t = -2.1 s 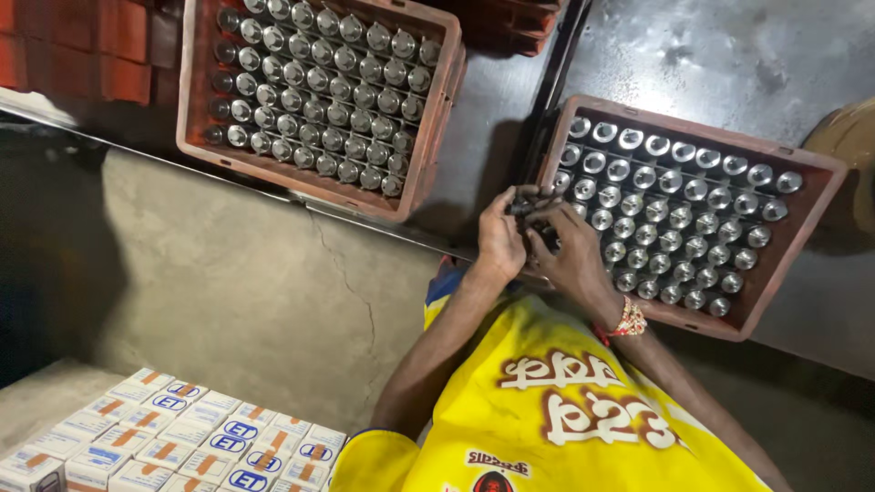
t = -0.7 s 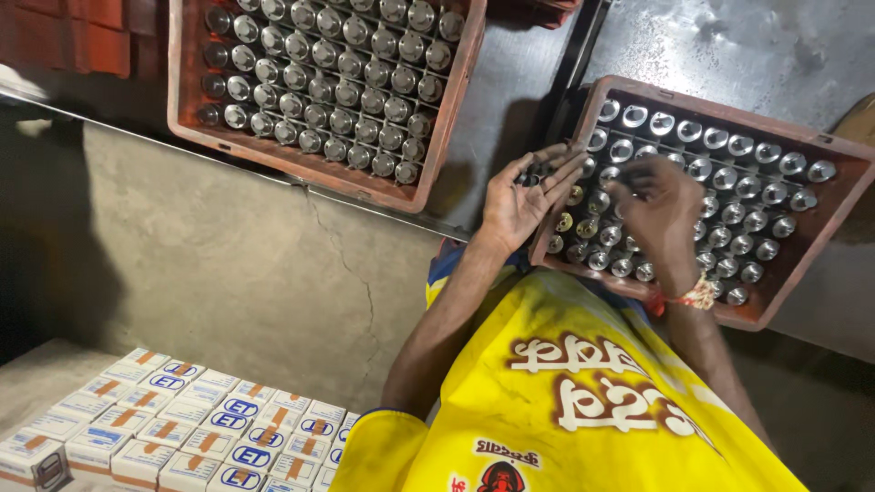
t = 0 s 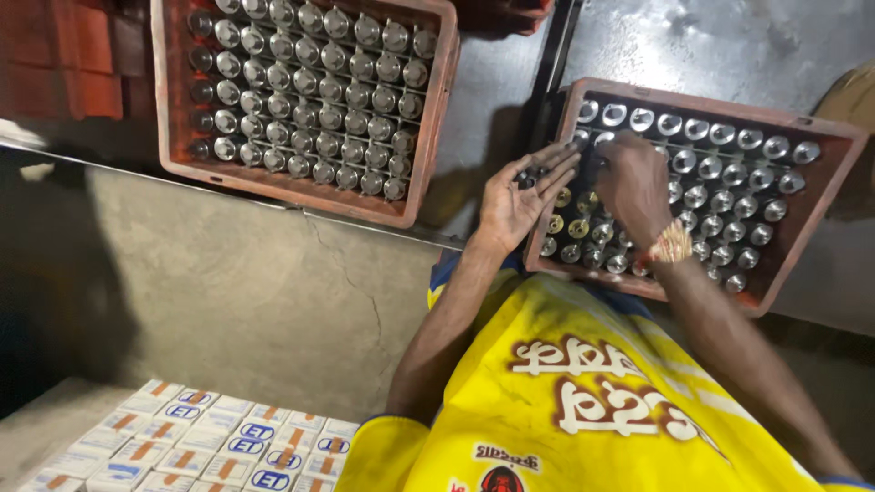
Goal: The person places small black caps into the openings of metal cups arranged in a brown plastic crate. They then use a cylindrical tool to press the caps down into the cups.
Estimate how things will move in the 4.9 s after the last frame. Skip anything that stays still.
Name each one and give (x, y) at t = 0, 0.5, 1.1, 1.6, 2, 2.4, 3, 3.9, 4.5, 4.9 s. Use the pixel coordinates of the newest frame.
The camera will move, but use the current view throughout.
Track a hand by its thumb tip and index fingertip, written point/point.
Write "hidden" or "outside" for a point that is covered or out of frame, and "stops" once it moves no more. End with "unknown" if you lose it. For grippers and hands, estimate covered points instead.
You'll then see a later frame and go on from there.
handful of small black caps: (529, 176) (544, 191) (536, 180) (554, 191) (553, 183) (553, 181) (561, 195) (567, 213) (564, 204) (566, 203)
left hand: (526, 160)/(560, 149) (543, 167)/(576, 161) (535, 160)/(568, 154) (548, 170)/(574, 170) (546, 167)/(569, 173) (550, 164)/(578, 168) (560, 173)/(594, 178) (565, 179)/(595, 191) (569, 170)/(604, 187) (564, 170)/(597, 179)
right hand: (603, 162)/(602, 159) (567, 205)/(569, 195) (620, 182)/(625, 182) (558, 203)/(566, 185) (646, 197)/(652, 182) (652, 176)/(656, 174) (669, 191)/(675, 182) (588, 224)/(586, 209) (684, 208)/(690, 206) (610, 201)/(616, 191)

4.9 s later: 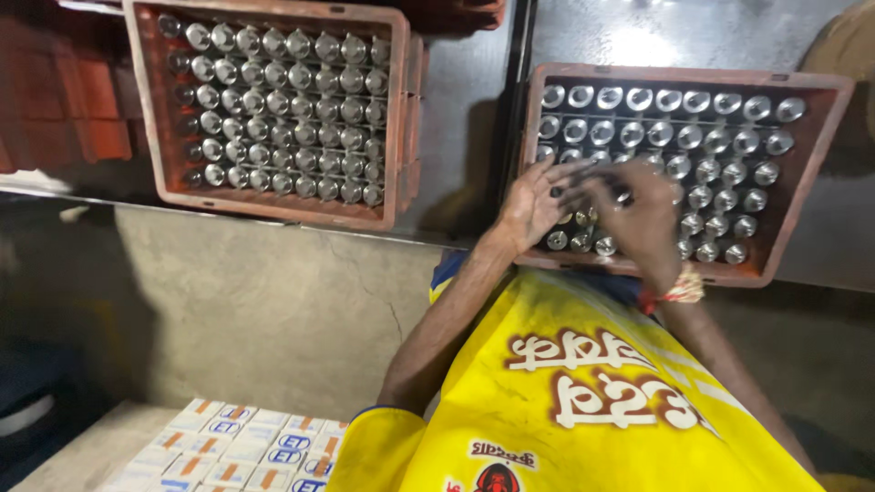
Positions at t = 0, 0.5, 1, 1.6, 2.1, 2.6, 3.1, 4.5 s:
handful of small black caps: hidden hidden hidden hidden outside outside (638, 202) (578, 187)
left hand: (548, 159)/(584, 165) (550, 164)/(585, 173) (549, 165)/(580, 175) (524, 183)/(544, 179) (551, 187)/(569, 184) (680, 132)/(705, 136) (639, 157)/(692, 160) (565, 165)/(590, 162)
right hand: (593, 185)/(598, 174) (712, 178)/(719, 168) (701, 157)/(714, 154) (860, 19)/(846, 25) outside outside (631, 187)/(639, 183) (708, 205)/(722, 199)

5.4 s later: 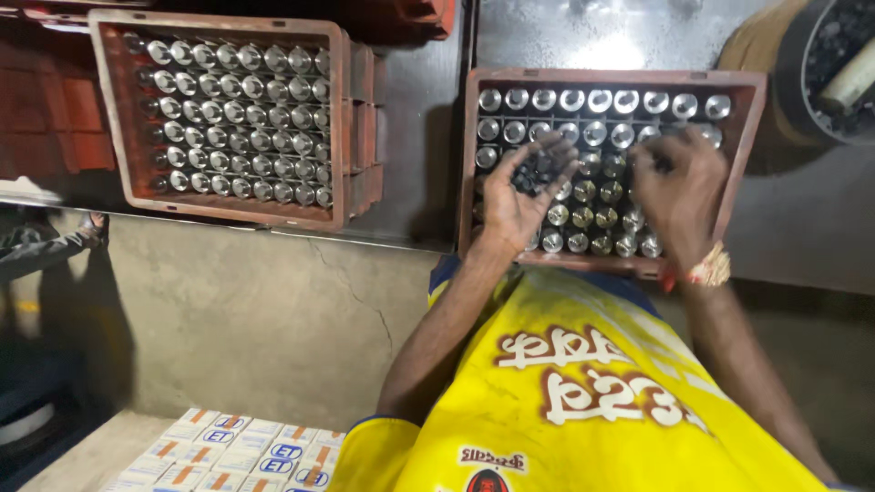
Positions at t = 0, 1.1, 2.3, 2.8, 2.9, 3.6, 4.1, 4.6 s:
handful of small black caps: (536, 171) (532, 174) (471, 215) (435, 207) (432, 206) (449, 201) (452, 196) (450, 192)
left hand: (523, 150)/(552, 138) (517, 152)/(544, 147) (453, 200)/(480, 190) (420, 191)/(440, 179) (417, 189)/(437, 177) (434, 180)/(461, 163) (438, 175)/(469, 160) (435, 172)/(467, 158)
right hand: (641, 157)/(648, 158) (715, 194)/(717, 192) (468, 265)/(459, 250) (511, 210)/(498, 198) (518, 218)/(512, 211) (454, 197)/(452, 175) (529, 185)/(530, 171) (542, 169)/(531, 162)

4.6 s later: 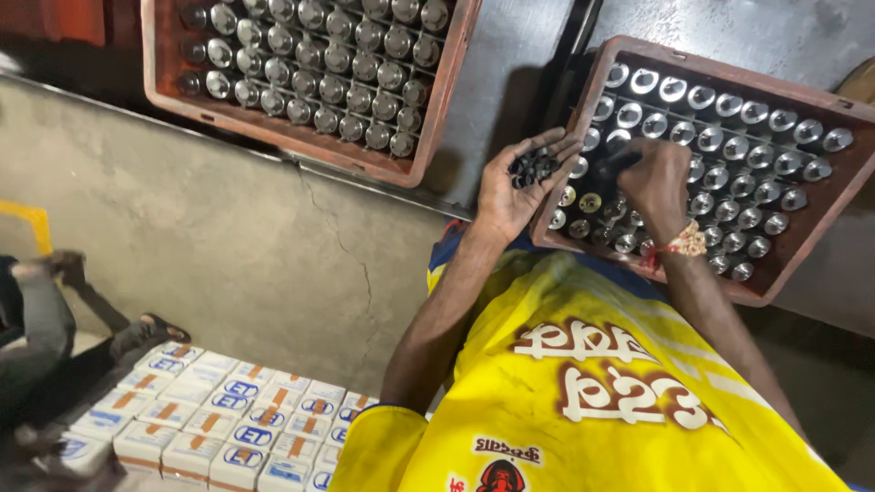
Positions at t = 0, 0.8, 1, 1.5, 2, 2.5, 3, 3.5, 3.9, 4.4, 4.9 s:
handful of small black caps: (532, 167) (561, 184) (550, 179) (550, 179) (561, 190) (571, 185) (566, 179) (570, 186) stops
left hand: (523, 141)/(560, 134) (561, 157)/(592, 151) (553, 154)/(587, 153) (553, 153)/(587, 153) (567, 155)/(585, 158) (579, 161)/(615, 168) (577, 152)/(613, 163) (582, 161)/(618, 166) (584, 158)/(617, 167) (586, 157)/(603, 163) (588, 157)/(625, 174)
right hand: (626, 162)/(618, 152) (597, 187)/(607, 184) (661, 183)/(660, 177) (645, 182)/(644, 173) (604, 193)/(600, 174) (671, 193)/(669, 183) (667, 175)/(662, 170) (662, 195)/(667, 183) (681, 191)/(685, 191) (610, 195)/(613, 183) (700, 202)/(710, 197)

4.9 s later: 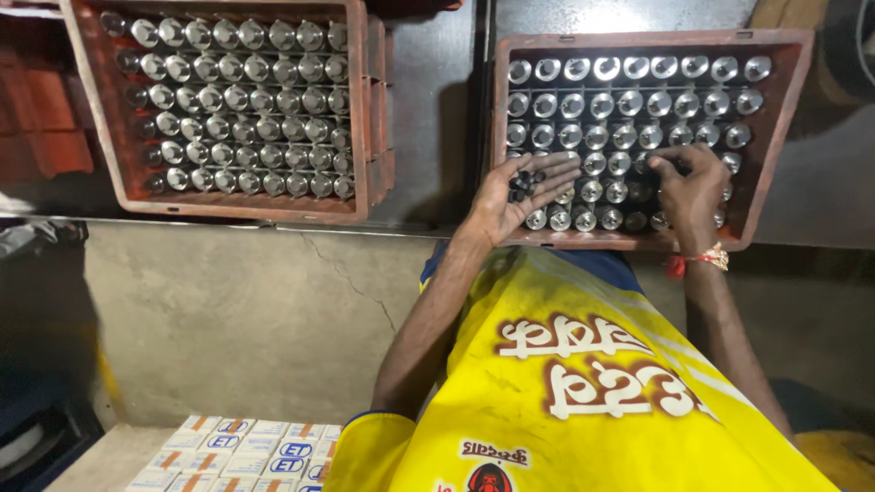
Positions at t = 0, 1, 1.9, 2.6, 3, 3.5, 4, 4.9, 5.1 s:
handful of small black caps: (522, 184) (525, 188) (523, 176) (550, 170) (560, 169) (569, 179) (563, 170) (533, 201) (482, 198)
left hand: (525, 151)/(566, 157) (533, 156)/(570, 161) (521, 144)/(545, 145) (538, 150)/(558, 154) (554, 145)/(574, 148) (563, 152)/(593, 152) (559, 149)/(585, 150) (522, 179)/(551, 176) (471, 177)/(501, 170)
right hand: (655, 163)/(662, 156) (685, 164)/(689, 156) (531, 201)/(543, 180) (705, 168)/(705, 160) (689, 168)/(698, 152) (584, 193)/(590, 178) (732, 189)/(733, 180) (568, 191)/(560, 185) (555, 187)/(550, 179)

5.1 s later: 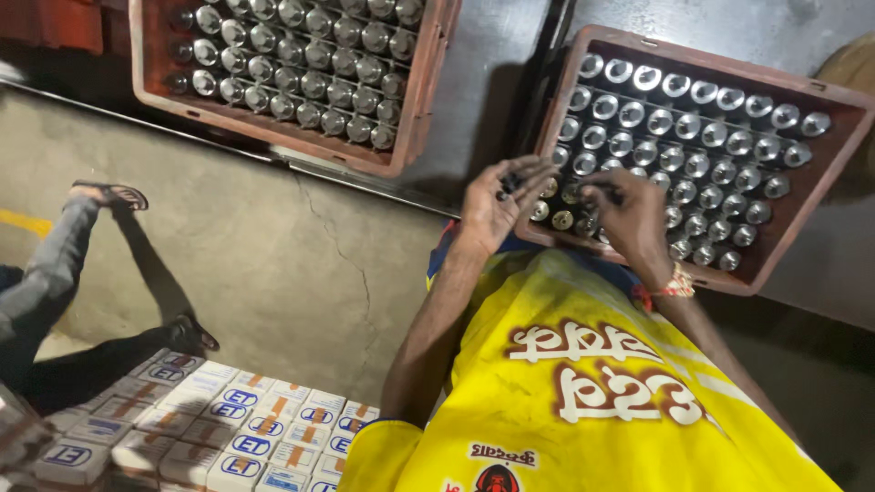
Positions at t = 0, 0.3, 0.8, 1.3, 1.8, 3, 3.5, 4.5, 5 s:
handful of small black caps: (510, 184) (484, 174) (488, 167) (516, 178) (539, 185) (540, 179) (548, 178) (563, 189) (559, 184)
left hand: (504, 161)/(536, 161) (478, 151)/(505, 146) (484, 144)/(511, 143) (512, 144)/(546, 148) (531, 149)/(558, 158) (532, 151)/(561, 157) (548, 154)/(579, 165) (557, 164)/(588, 172) (560, 159)/(590, 173)
right hand: (586, 191)/(583, 182) (573, 183)/(570, 171) (561, 204)/(560, 184) (550, 173)/(552, 162) (561, 186)/(563, 170) (540, 198)/(559, 177) (609, 208)/(615, 196) (578, 203)/(591, 189) (624, 211)/(638, 203)

